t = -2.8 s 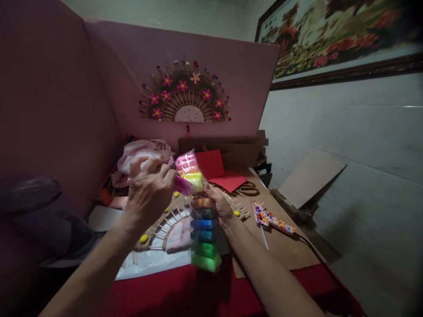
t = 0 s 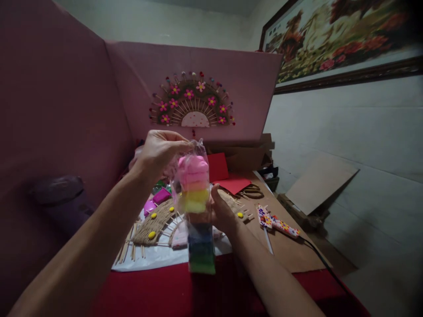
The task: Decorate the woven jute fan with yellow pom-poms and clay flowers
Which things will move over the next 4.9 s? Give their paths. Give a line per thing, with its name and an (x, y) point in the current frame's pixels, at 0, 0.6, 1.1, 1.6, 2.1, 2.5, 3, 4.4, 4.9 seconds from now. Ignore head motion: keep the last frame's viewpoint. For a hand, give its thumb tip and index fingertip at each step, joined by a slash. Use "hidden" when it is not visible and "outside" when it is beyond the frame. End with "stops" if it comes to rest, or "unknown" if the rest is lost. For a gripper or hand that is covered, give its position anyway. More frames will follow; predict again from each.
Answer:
long clear bag of multicolored clay: (198, 211) (201, 221) (207, 228) (221, 224) (225, 226) (224, 225) (217, 217) (217, 216) (223, 226)
right hand: (214, 182)/(186, 193) (209, 159)/(205, 157) (201, 168)/(202, 168) (233, 157)/(227, 165) (230, 160)/(218, 165) (230, 164)/(227, 170) (237, 154)/(231, 167) (228, 157)/(230, 167) (234, 165)/(236, 170)

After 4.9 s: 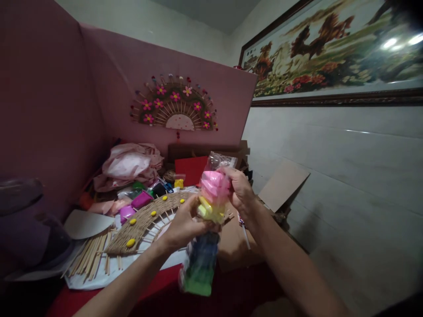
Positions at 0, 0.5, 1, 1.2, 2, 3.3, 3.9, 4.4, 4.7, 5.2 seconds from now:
long clear bag of multicolored clay: (209, 225) (206, 235) (204, 231) (204, 232) (197, 235) (204, 255) (201, 261) stops
left hand: (219, 225)/(213, 203) (206, 218)/(204, 192) (188, 170)/(198, 168) (219, 196)/(204, 160) (203, 174)/(199, 173) (157, 235)/(146, 237) (150, 235)/(145, 239) (151, 242)/(146, 245) (147, 239)/(142, 232) (171, 271)/(174, 238)
right hand: (220, 168)/(220, 173) (219, 172)/(218, 175) (221, 166)/(217, 171) (218, 166)/(216, 170) (212, 175)/(199, 169) (200, 250)/(195, 238) (194, 244)/(196, 255) (201, 244)/(196, 245) (207, 234)/(199, 235) (197, 285)/(195, 249)

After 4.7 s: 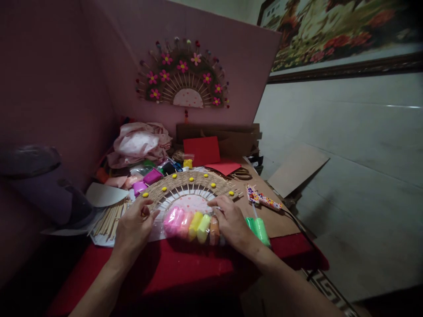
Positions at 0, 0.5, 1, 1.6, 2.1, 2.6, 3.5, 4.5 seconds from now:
long clear bag of multicolored clay: (213, 230) (211, 229) (211, 229) (212, 224) (240, 183) (250, 182) (251, 165) (254, 161)
left hand: (157, 208)/(153, 203) (181, 236)/(183, 208) (182, 238)/(185, 211) (131, 186)/(138, 181) (167, 197)/(170, 197) (177, 169)/(177, 170) (174, 167)/(182, 167) (198, 155)/(199, 157)
right hand: (216, 207)/(208, 207) (205, 249)/(204, 220) (207, 256)/(205, 211) (217, 230)/(207, 204) (231, 194)/(239, 170) (242, 191)/(249, 169) (243, 174)/(248, 160) (247, 170)/(251, 155)

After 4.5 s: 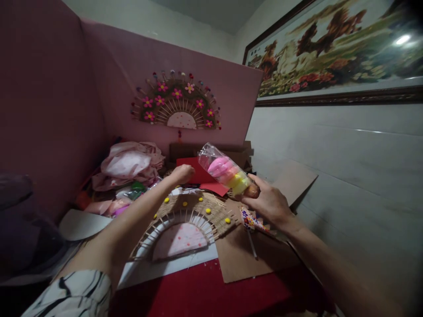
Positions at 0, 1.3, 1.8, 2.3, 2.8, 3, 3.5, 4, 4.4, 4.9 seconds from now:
long clear bag of multicolored clay: (247, 186) (229, 187) (232, 186) (232, 185) (222, 179) (218, 177) (216, 188) (220, 191) (218, 193) (214, 196)
woven jute fan with yellow dots: (183, 220) (183, 220) (183, 220) (183, 220) (184, 218) (182, 220) (174, 225) (173, 227) (181, 226) (183, 229)
left hand: (191, 176)/(193, 177) (144, 185)/(147, 187) (177, 193)/(176, 189) (184, 190)/(180, 190) (185, 181)/(184, 183) (187, 177)/(189, 178) (186, 179)/(189, 181) (184, 183)/(188, 182) (184, 183)/(189, 185) (184, 187)/(188, 185)
right hand: (240, 195)/(244, 179) (221, 197)/(225, 183) (224, 196)/(229, 181) (227, 193)/(231, 176) unknown

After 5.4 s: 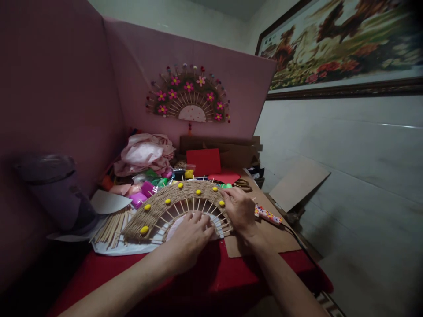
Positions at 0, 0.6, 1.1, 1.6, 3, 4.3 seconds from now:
woven jute fan with yellow dots: (185, 208) (189, 201) stops
orange clay packet: (106, 182) (106, 182) (106, 182) hidden (201, 198) hidden
left hand: (199, 250)/(215, 234) (206, 235)/(214, 226) (147, 174)/(150, 172) (117, 180)/(112, 175) (199, 191)/(195, 185) (199, 199)/(208, 189)
right hand: (223, 192)/(220, 193) (205, 185)/(204, 187) (194, 205)/(191, 205) (195, 205)/(191, 206) (206, 189)/(209, 186) (212, 185)/(207, 195)

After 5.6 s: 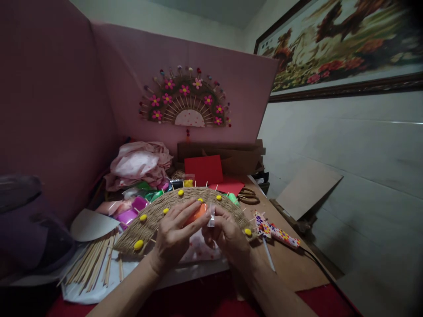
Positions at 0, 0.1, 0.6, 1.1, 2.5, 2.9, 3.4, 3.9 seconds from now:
orange clay packet: (198, 212) (198, 213) (197, 211) (197, 212) (195, 212) (197, 212) (199, 212) (204, 203)
left hand: (190, 220)/(211, 215) (190, 219)/(210, 215) (191, 220)/(207, 213) (191, 220)/(207, 213) (189, 217)/(207, 213) (190, 218)/(208, 214) (192, 221)/(211, 215) (201, 225)/(206, 224)
right hand: (208, 220)/(209, 222) (210, 216)/(209, 222) (212, 211)/(210, 220) (214, 210)/(211, 220) (212, 210)/(210, 219) (212, 211)/(210, 219) (212, 211)/(212, 218) (204, 229)/(197, 230)

